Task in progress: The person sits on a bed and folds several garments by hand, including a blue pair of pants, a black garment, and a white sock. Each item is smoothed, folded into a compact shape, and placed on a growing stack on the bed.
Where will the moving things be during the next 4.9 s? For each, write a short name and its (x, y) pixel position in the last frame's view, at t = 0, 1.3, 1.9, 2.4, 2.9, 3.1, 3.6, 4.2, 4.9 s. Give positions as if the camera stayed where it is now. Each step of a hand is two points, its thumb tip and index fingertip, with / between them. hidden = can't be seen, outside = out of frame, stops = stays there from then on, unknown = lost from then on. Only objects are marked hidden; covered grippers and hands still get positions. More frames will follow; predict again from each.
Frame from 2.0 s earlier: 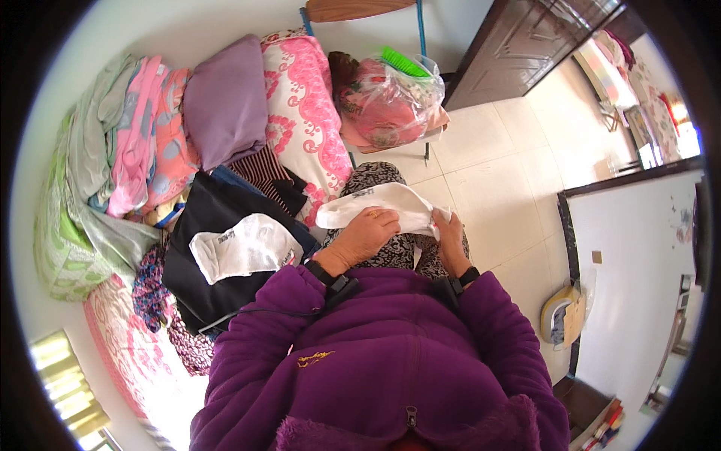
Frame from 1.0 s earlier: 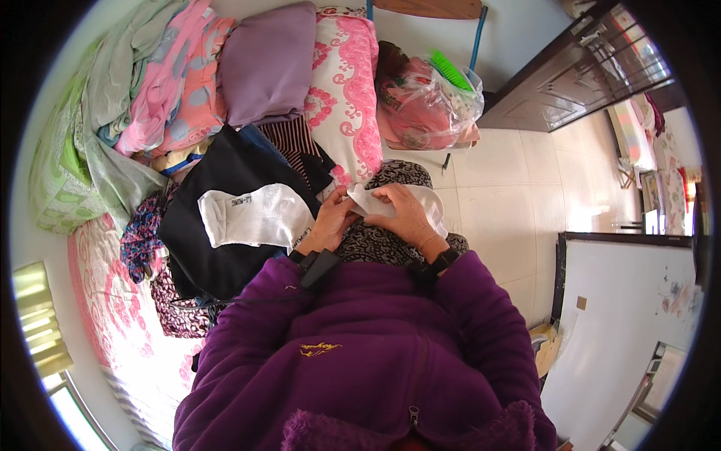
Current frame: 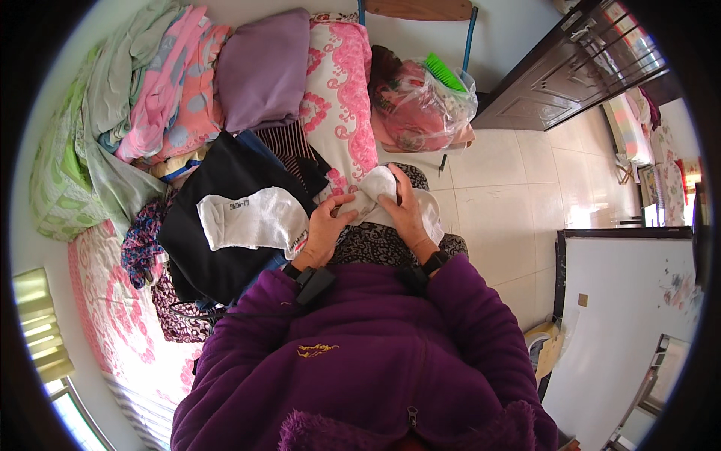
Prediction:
pair of white socks: (381, 203) (400, 203) (403, 201) (378, 206) (374, 204) (383, 202) (406, 207) (410, 201) (409, 201)
left hand: (356, 214)/(354, 199) (332, 194)/(335, 185) (332, 191)/(342, 186) (330, 188)/(332, 190) (328, 195)/(329, 183) (328, 196)/(328, 183) (351, 198)/(349, 184) (358, 212)/(361, 175) (355, 207)/(350, 193)
right hand: (381, 197)/(386, 174) (368, 220)/(368, 179) (366, 219)/(350, 198) (384, 207)/(375, 188) (363, 212)/(365, 189) (361, 210)/(358, 194) (356, 215)/(356, 193) (370, 203)/(368, 178) (369, 206)/(371, 202)

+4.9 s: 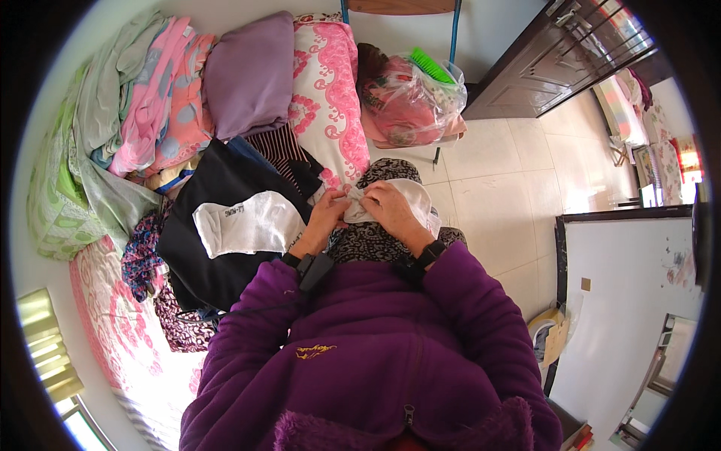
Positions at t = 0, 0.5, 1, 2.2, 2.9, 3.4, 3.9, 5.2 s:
left hand: (350, 206)/(345, 192) (358, 217)/(347, 180) (357, 220)/(353, 189) (345, 204)/(347, 184) (355, 201)/(345, 176) (362, 203)/(364, 177) (349, 201)/(341, 181) (386, 209)/(386, 172)
right hand: (364, 203)/(366, 199) (359, 194)/(354, 192) (373, 184)/(368, 180) (361, 208)/(361, 206) (362, 208)/(361, 201) (373, 207)/(371, 195) (369, 214)/(368, 209) (390, 198)/(391, 188)

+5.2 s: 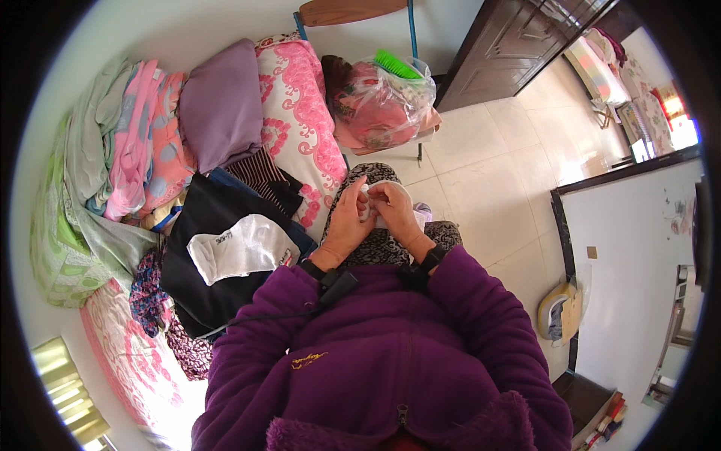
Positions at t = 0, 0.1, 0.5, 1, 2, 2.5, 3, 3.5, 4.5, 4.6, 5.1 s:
pair of white socks: (383, 203) (381, 201) (399, 200) (392, 204) (368, 224) (376, 224) (372, 223) (375, 223) (381, 218) (381, 214) (385, 213)
left hand: (369, 213)/(362, 177) (370, 212)/(361, 174) (360, 195)/(356, 165) (376, 199)/(378, 184) (350, 230)/(351, 207) (353, 241)/(366, 234) (355, 236)/(358, 232) (360, 237)/(361, 233) (372, 224)/(371, 218) (374, 219)/(376, 207) (375, 221)/(373, 209)
right hand: (370, 202)/(371, 192) (371, 202)/(374, 192) (362, 211)/(373, 196) (357, 221)/(358, 204) (370, 271)/(364, 249) (370, 265)/(361, 250) (370, 246)/(371, 243) (377, 253)/(380, 242) (382, 246)/(386, 227) (383, 243)/(387, 225) (391, 222)/(392, 212)

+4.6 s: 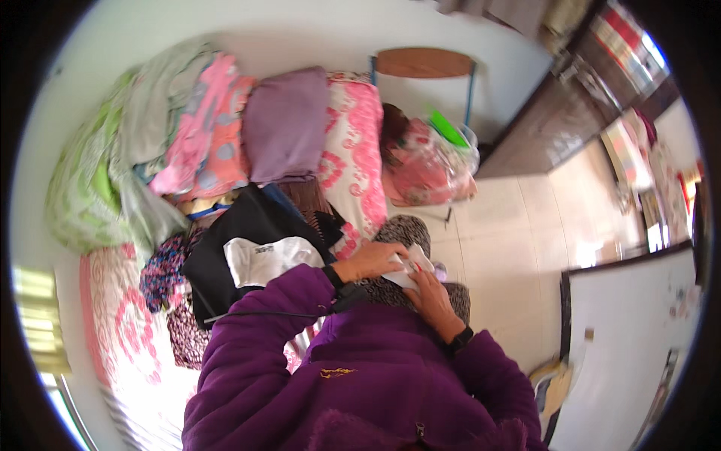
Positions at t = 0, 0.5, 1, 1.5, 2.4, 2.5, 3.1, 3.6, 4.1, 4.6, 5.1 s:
pair of white socks: (409, 266) (412, 266) (411, 259) (409, 252) (399, 238) (395, 239) (376, 231) (365, 231) (379, 232) (374, 238) (375, 230)
left hand: (402, 268)/(405, 258) (402, 270)/(402, 259) (407, 258)/(402, 246) (400, 261)/(409, 236) (380, 246)/(392, 225) (381, 254)/(390, 227) (370, 249)/(379, 216) (356, 235)/(369, 213) (373, 246)/(370, 224) (367, 244)/(371, 230) (364, 240)/(366, 238)
right hand: (404, 292)/(412, 277) (415, 275)/(417, 265) (410, 274)/(422, 260) (410, 267)/(422, 245) (393, 261)/(409, 223) (402, 258)/(409, 215) (408, 227)/(399, 223) (386, 238)/(382, 235) (391, 226)/(388, 219) (385, 240)/(386, 221) (386, 233)/(386, 218)

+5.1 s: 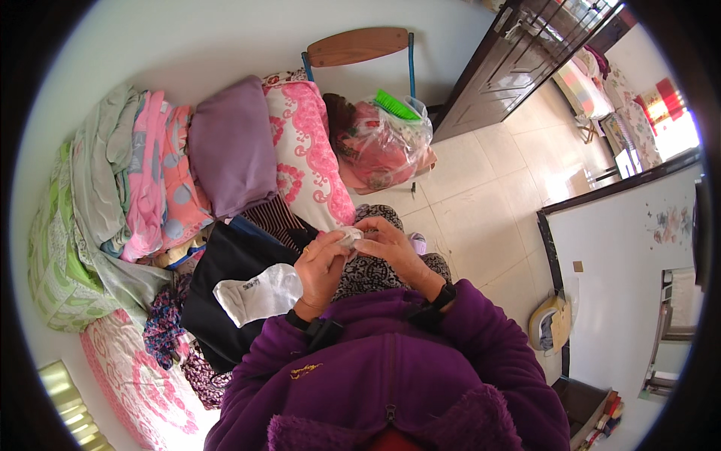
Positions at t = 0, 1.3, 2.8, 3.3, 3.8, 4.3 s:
pair of white socks: (350, 239) (358, 256) (215, 228) stops
left hand: (342, 251)/(344, 250) (368, 257)/(368, 245) (230, 240)/(233, 237) (221, 244)/(227, 225) (222, 244)/(224, 241) (197, 273)/(199, 273)
right hand: (362, 241)/(358, 224) (380, 241)/(376, 228) (349, 257)/(350, 253) (351, 254)/(350, 251) (348, 263)/(346, 259) (333, 285)/(325, 278)

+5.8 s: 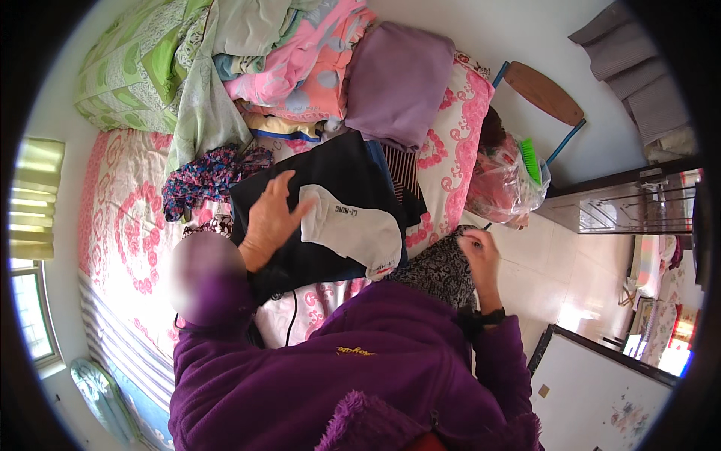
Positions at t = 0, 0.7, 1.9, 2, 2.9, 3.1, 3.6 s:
pair of white socks: (351, 229) (339, 225) (454, 274) (458, 279) (444, 282) (443, 276) (447, 265)
left hand: (310, 202)/(290, 172) (295, 202)/(289, 183) (428, 304)/(452, 311) (419, 310)/(442, 312) (445, 232)/(446, 218) (446, 224)/(445, 213) (451, 197)/(451, 194)
right hand: (460, 242)/(466, 234) (379, 254)/(380, 243) (485, 257)/(485, 248) (480, 265)/(480, 256) (457, 290)/(466, 287) (458, 274)/(466, 270) (452, 265)/(461, 263)

